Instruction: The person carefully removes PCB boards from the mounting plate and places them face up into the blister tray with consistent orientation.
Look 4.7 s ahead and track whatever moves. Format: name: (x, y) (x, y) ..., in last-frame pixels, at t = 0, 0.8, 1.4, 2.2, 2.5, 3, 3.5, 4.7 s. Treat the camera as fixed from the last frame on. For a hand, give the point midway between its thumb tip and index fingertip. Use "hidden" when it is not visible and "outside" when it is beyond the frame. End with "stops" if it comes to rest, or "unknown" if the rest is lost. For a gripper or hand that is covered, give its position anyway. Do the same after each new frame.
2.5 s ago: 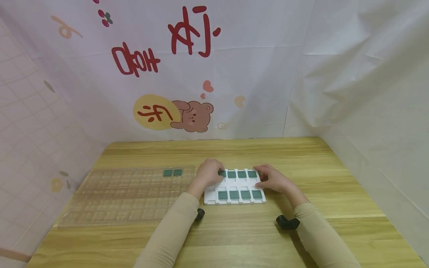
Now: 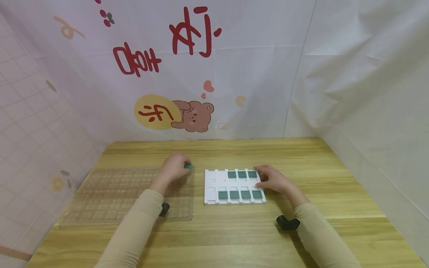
left hand: (189, 168) (188, 171) (189, 172) (192, 168) (197, 165) (211, 171) (224, 182) (222, 199)

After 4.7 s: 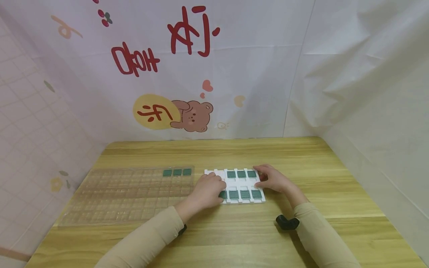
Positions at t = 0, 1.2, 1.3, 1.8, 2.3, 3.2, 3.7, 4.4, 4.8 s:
small green square PCB: (223, 194) (223, 195) (224, 195) (223, 195) (221, 193) (207, 190) (192, 179) (174, 174) (170, 175)
left hand: (221, 198) (219, 199) (220, 199) (220, 199) (222, 196) (208, 192) (191, 184) (176, 176) (171, 177)

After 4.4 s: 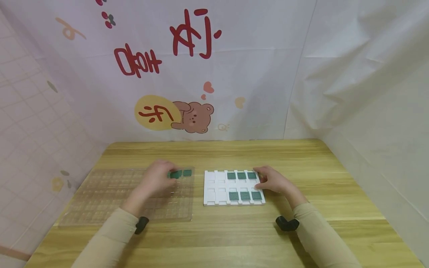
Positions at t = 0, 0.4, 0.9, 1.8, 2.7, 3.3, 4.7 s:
small green square PCB: (174, 175) (170, 176) (166, 178) (165, 180) (166, 181) hidden (166, 182)
left hand: (176, 176) (171, 177) (167, 181) (166, 182) (166, 183) (173, 179) (223, 172)

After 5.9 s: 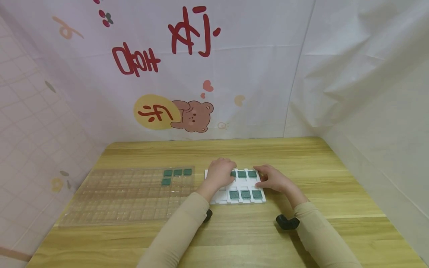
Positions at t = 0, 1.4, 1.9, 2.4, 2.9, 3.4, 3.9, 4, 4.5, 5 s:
small green square PCB: (233, 174) (233, 174) (234, 174) (234, 174) (234, 171) (234, 169) (228, 167) (226, 167) (214, 168) (199, 169)
left hand: (235, 173) (234, 176) (233, 175) (234, 175) (236, 173) (236, 171) (231, 169) (229, 169) (216, 170) (201, 171)

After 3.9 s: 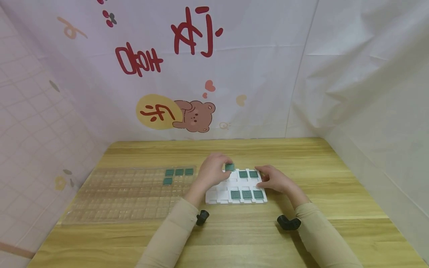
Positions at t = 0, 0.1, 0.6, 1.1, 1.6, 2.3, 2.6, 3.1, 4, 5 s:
small green square PCB: (230, 167) (228, 167) (215, 168) (201, 169) (185, 170) (178, 176) (178, 178) (178, 179) hidden hidden
left hand: (232, 169) (230, 169) (217, 170) (202, 170) (187, 172) (179, 177) (178, 179) (178, 181) (185, 173) (210, 176)

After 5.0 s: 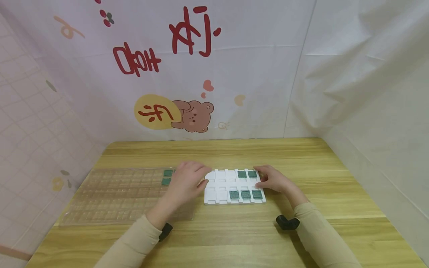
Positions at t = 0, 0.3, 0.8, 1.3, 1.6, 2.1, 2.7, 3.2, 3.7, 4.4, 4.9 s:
small green square PCB: (234, 194) (234, 194) (234, 194) (234, 194) (235, 194) (235, 194) (236, 195) (236, 195) (236, 193) (234, 187) (225, 179)
left hand: (209, 176) (220, 181) (234, 187) (236, 192) (236, 196) (234, 198) (233, 198) (232, 198) (234, 197) (235, 189) (227, 181)

